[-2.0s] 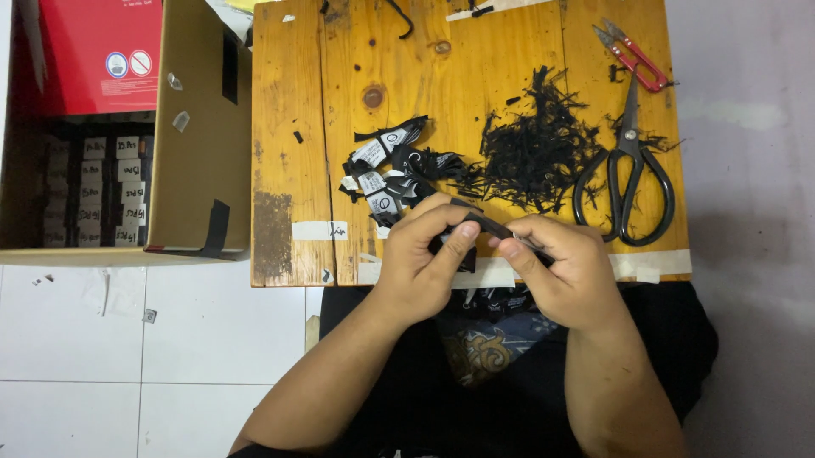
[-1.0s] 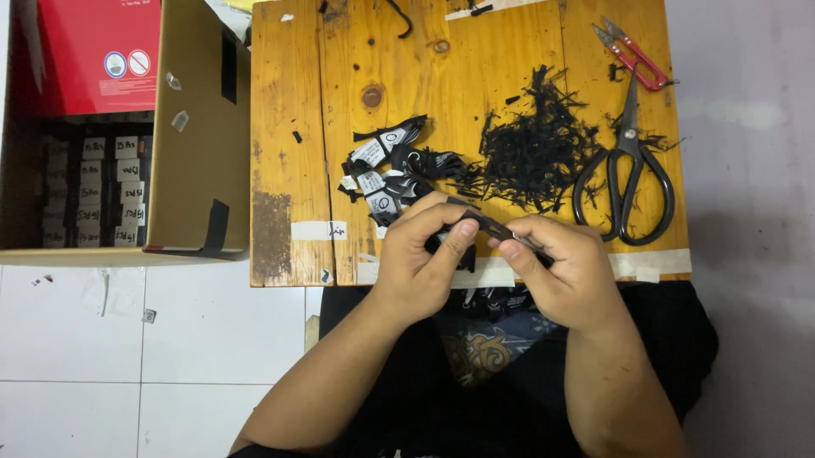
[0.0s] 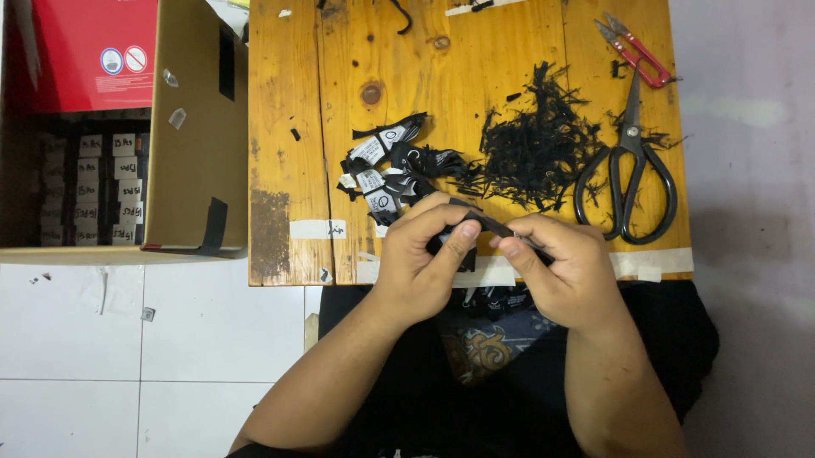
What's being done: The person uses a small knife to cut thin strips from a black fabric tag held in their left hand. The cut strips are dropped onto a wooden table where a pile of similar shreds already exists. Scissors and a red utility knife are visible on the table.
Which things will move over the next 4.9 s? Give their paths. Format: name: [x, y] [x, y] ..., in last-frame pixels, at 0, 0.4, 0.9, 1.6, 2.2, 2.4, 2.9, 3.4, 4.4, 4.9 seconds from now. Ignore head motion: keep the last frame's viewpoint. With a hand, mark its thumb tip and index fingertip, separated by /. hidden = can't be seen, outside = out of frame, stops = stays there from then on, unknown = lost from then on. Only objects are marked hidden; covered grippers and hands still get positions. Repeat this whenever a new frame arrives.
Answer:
black fabric tag strip: [469, 228] [468, 227] [471, 230] [472, 229] [475, 233] [474, 233] [476, 234] [476, 232] [478, 234] [466, 245]
small dark metal thread snips: [521, 238] [520, 238] [521, 240] [522, 239] [521, 239] [523, 239] [521, 240] [524, 238] [543, 235] [529, 270]
left hand: [472, 216]/[490, 226] [470, 217]/[488, 226] [477, 222]/[492, 232] [477, 221]/[492, 230] [482, 224]/[496, 233] [481, 223]/[495, 233] [484, 225]/[499, 237] [482, 223]/[497, 239] [493, 231]/[500, 234] [479, 236]/[504, 226]
right hand: [501, 234]/[496, 249] [501, 233]/[499, 248] [502, 236]/[500, 251] [504, 233]/[499, 251] [504, 235]/[499, 247] [508, 236]/[503, 245] [504, 235]/[499, 249] [505, 230]/[497, 248] [501, 237]/[505, 218] [481, 271]/[490, 263]

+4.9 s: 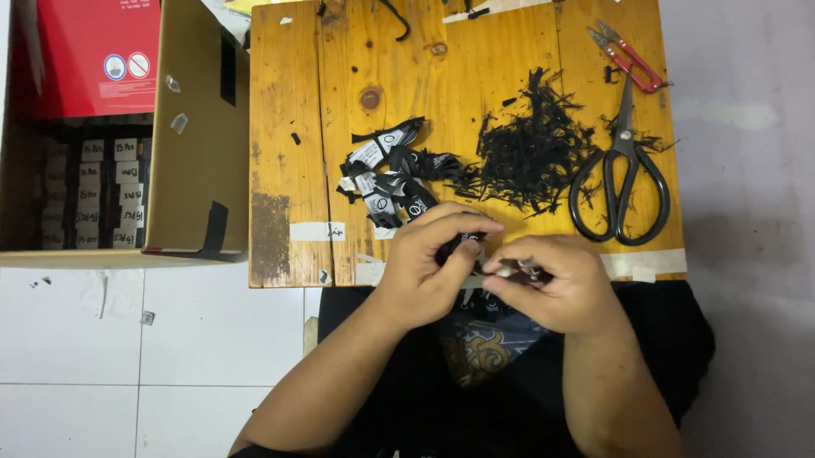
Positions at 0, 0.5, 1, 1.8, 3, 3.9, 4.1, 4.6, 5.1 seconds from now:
black fabric tag strip: [463, 246] [472, 234] [482, 239] [484, 233] [476, 232] [464, 224] [464, 223] [479, 232] [480, 233]
small dark metal thread snips: [525, 270] [535, 232] [549, 233] [553, 230] [545, 217] [525, 220] [526, 220] [536, 232] [536, 231]
left hand: [476, 237]/[500, 227] [466, 245]/[475, 181] [476, 254]/[495, 214] [493, 240]/[478, 223] [486, 237]/[486, 226] [472, 219]/[478, 219] [471, 219]/[480, 218] [473, 236]/[490, 243] [488, 241]/[459, 258]
right hand: [478, 272]/[487, 263] [491, 241]/[499, 221] [509, 239]/[515, 231] [515, 232]/[519, 226] [519, 221]/[511, 209] [533, 223]/[502, 227] [533, 221]/[503, 224] [499, 233]/[500, 216] [500, 233]/[502, 225]

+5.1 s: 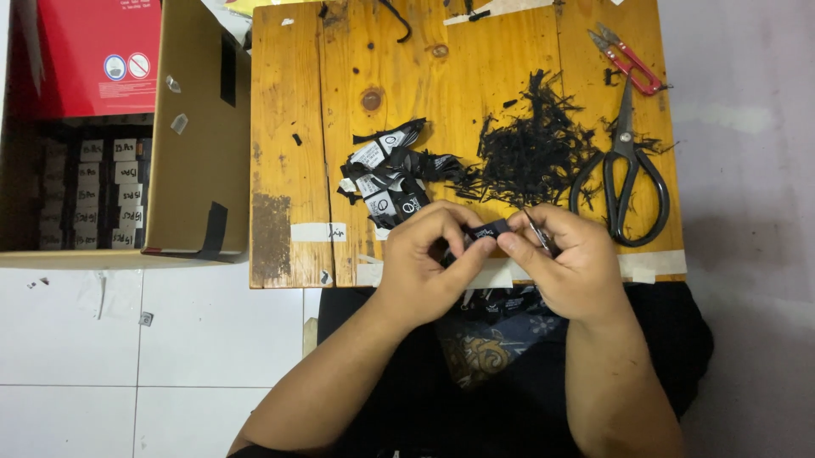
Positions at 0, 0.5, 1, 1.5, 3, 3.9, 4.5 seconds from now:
black fabric tag strip: [481, 234] [479, 230] [477, 231] [477, 233] [452, 232] stops
small dark metal thread snips: [537, 232] [543, 229] [544, 230] [547, 230] [518, 239] stops
left hand: [490, 241]/[461, 259] [485, 231]/[477, 211] [482, 228]/[482, 223] [485, 229]/[484, 226] [463, 222]/[466, 225] stops
right hand: [502, 233]/[503, 226] [502, 237]/[509, 227] [502, 233]/[509, 226] [504, 231]/[509, 224] [507, 238]/[490, 229] stops

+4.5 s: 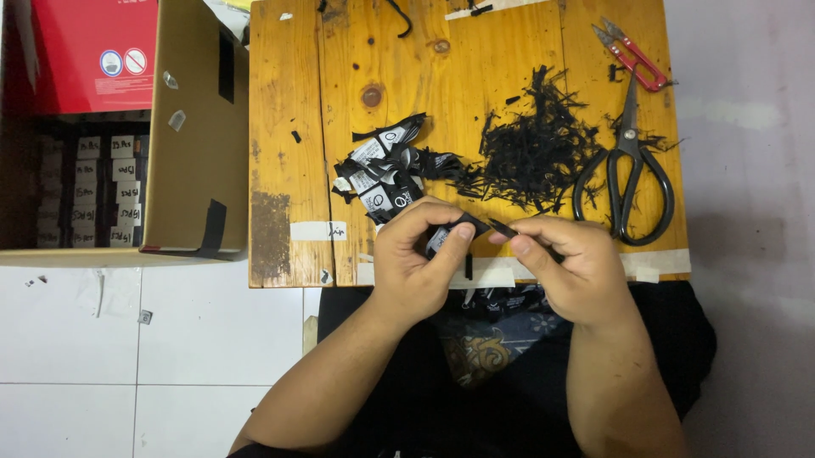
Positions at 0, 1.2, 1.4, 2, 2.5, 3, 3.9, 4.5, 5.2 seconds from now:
left hand: [466, 222]/[469, 225] [475, 223]/[478, 229] [474, 224]/[477, 229] [474, 224]/[477, 230] [475, 225]/[479, 230] [477, 224]/[480, 230] [481, 228]/[484, 234] stops

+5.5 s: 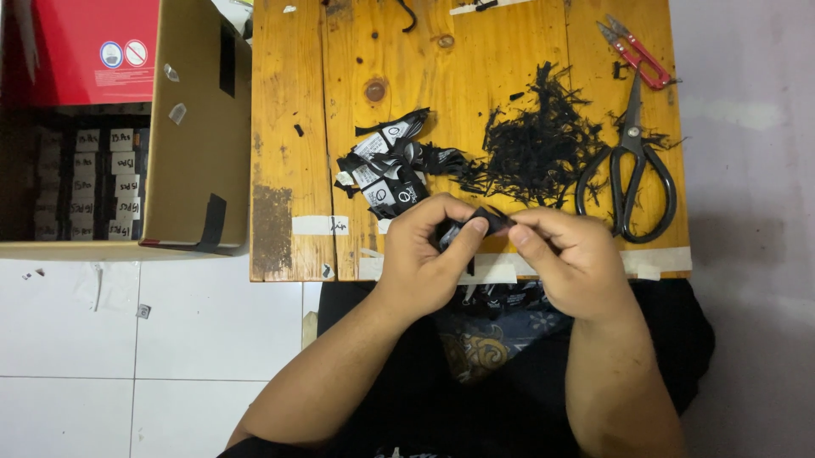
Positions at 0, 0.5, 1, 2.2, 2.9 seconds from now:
black fabric tag strip: [470, 225] [471, 226] [473, 226] [477, 236] [505, 238]
small dark metal thread snips: [521, 228] [518, 231] [519, 231] [540, 230] [554, 226]
left hand: [482, 219]/[485, 227] [482, 217]/[485, 225] [482, 217]/[485, 228] [494, 229]/[493, 226] [487, 234]/[486, 189]
right hand: [516, 227]/[495, 236] [509, 225]/[494, 235] [509, 225]/[494, 232] [508, 240]/[512, 226] [530, 233]/[528, 223]

